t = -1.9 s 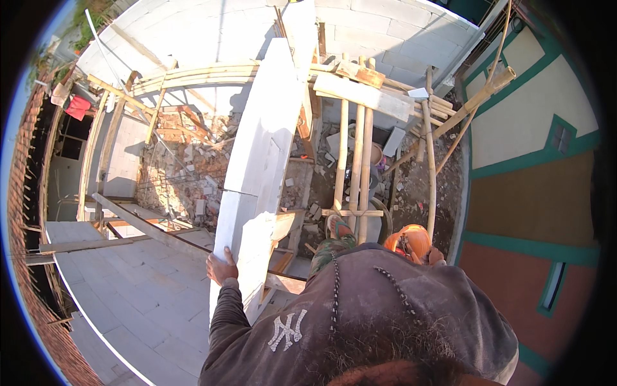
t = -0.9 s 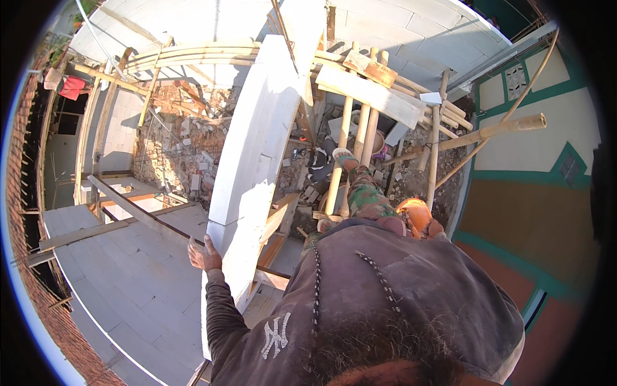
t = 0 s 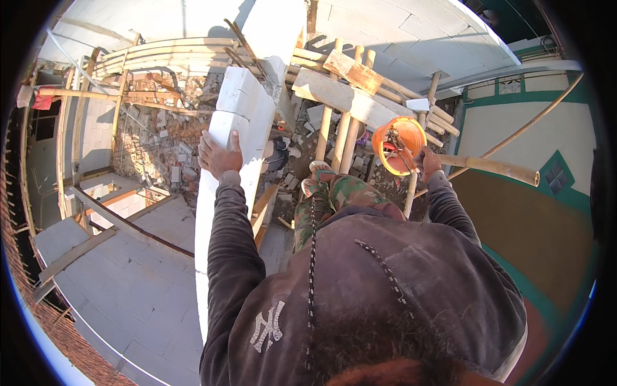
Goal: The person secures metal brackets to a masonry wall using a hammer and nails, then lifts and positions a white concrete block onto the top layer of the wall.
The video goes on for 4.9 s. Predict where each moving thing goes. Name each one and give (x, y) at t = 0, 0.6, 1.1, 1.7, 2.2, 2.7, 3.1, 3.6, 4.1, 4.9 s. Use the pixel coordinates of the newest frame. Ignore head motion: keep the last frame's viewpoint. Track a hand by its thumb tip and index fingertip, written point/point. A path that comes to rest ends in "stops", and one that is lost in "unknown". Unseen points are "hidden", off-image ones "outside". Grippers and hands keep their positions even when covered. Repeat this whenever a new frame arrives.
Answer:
orange bucket of tools: (399, 146) (393, 115) (365, 65) (354, 62) stops
cement-stained wooden plank: (345, 100) (345, 100) (345, 100) (345, 100) (345, 100) (345, 100) (342, 100) (342, 93) (359, 86) outside
right hand: (422, 145)/(420, 152) (405, 99)/(406, 104) (377, 68)/(378, 75) (357, 65)/(360, 68) (365, 75)/(372, 73) (364, 113)/(371, 100) (363, 113)/(370, 103) (366, 118)/(369, 114) (398, 106)/(401, 99) outside

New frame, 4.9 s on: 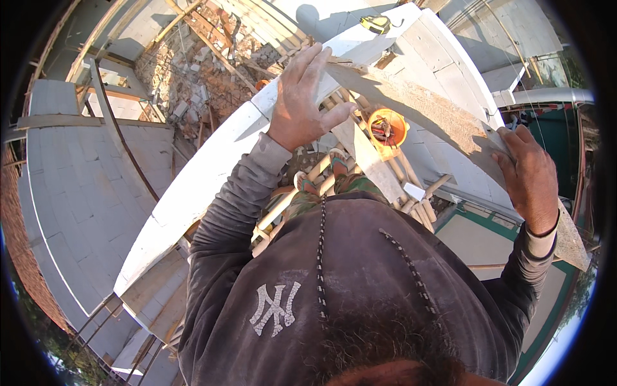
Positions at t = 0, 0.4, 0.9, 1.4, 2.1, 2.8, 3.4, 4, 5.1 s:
cement-stained wooden plank: (443, 121) (448, 48) (266, 3) (276, 25) (276, 38) (272, 44) (281, 49) (279, 50) (287, 57)
left hand: (348, 109)/(326, 53) (445, 54)/(417, 4) outside (264, 9)/(238, 2) (272, 50)/(260, 43) (273, 71)/(265, 66) (274, 75)/(267, 74) (273, 76)/(267, 70) (276, 79)/(271, 80)
right hand: (502, 156)/(505, 135) (532, 79)/(525, 45) (481, 19)/outside outside (304, 19)/(300, 13) (302, 44)/(299, 41) (307, 49)/(309, 46) stops

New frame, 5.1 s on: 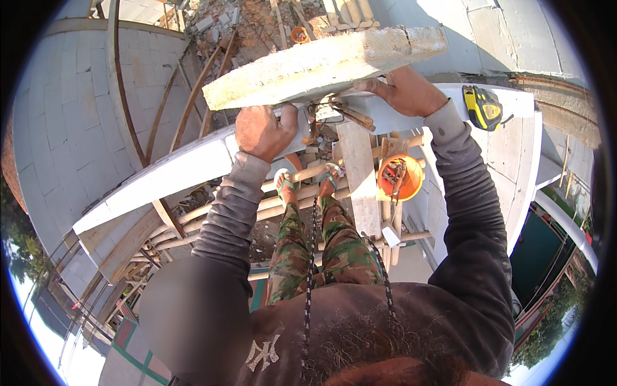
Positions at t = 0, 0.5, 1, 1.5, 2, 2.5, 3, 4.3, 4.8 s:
cement-stained wooden plank: (323, 69) (338, 108) (342, 123) (352, 143) (354, 146) (343, 131) (324, 85) (269, 69) (281, 68)
left hand: (286, 107)/(279, 101) (303, 119)/(296, 103) (301, 133)/(291, 111) (301, 132)/(289, 107) (301, 134)/(288, 107) (299, 131)/(292, 108) (296, 115)/(283, 106) (265, 114)/(270, 108) (283, 108)/(273, 105)
right hand: (360, 84)/(360, 70) (374, 104)/(362, 82) (374, 114)/(366, 89) (372, 115)/(368, 90) (372, 115)/(368, 90) (372, 112)/(368, 89) (364, 101)/(371, 75) (353, 102)/(359, 75) (363, 98)/(377, 79)

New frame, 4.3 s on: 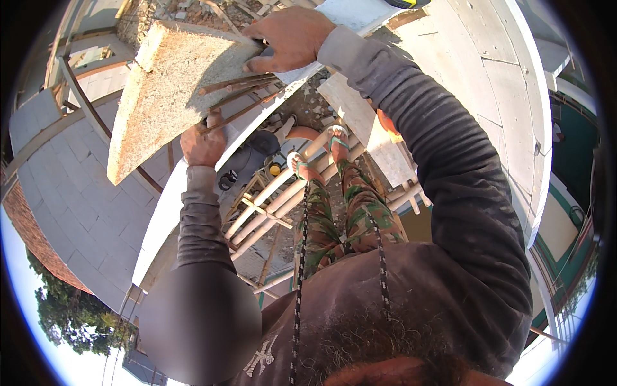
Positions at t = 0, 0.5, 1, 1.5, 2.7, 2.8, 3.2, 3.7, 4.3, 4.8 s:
cement-stained wooden plank: (183, 87) (193, 79) (213, 72) (217, 60) (100, 373) outside (334, 310) (382, 157) (353, 117) (246, 357)
left hand: (213, 118)/(216, 111) (221, 105)/(217, 107) (231, 99)/(219, 108) (229, 95)/(217, 104) unknown
right hand: (253, 68)/(254, 40) (263, 58)/(274, 32) (266, 55)/(264, 34) (258, 44)/(250, 22) unknown

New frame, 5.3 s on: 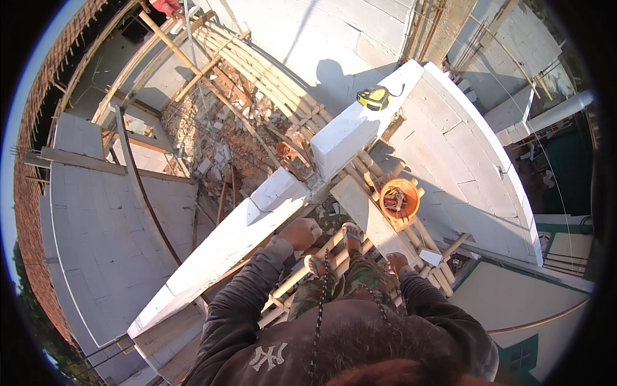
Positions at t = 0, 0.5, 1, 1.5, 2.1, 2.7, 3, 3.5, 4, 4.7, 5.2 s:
left hand: (320, 232)/(316, 231) (361, 323)/(366, 297) (330, 359)/(331, 339) (297, 383)/(290, 367) (232, 384)/(215, 367) outside/(179, 366) (243, 351)/(229, 349) (391, 335)/(387, 334) (336, 343)/(338, 338) (317, 371)/(322, 367) (312, 368)/(312, 366)
right hand: (387, 255)/(386, 259) (387, 229)/(389, 227) (389, 236)/(389, 232) (386, 220)/(384, 216) (383, 226)/(381, 222) (352, 225)/(348, 219) (270, 232)/(266, 224) (243, 228)/(230, 216) (214, 250)/(201, 237) (222, 240)/(204, 227) (226, 238)/(211, 225)

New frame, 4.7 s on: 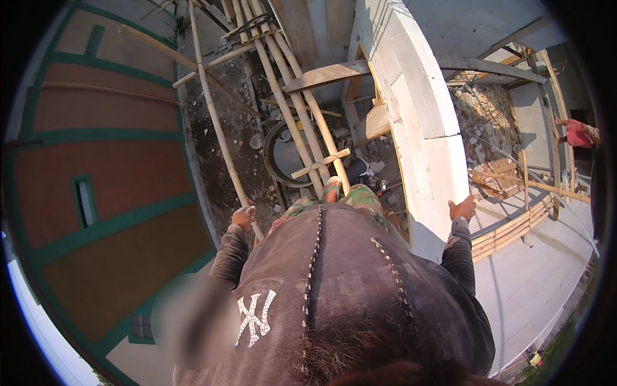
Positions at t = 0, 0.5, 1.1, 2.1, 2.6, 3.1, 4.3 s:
left hand: (254, 207)/(255, 207) (258, 198)/(257, 193) (237, 108)/(235, 112) (229, 71)/(231, 73) (267, 28)/(264, 29) (252, 22)/(250, 23) (287, 36)/(287, 38)
right hand: (452, 203)/(470, 197) (449, 205)/(467, 202) (437, 102)/(455, 98) (441, 90)/(445, 102) unknown

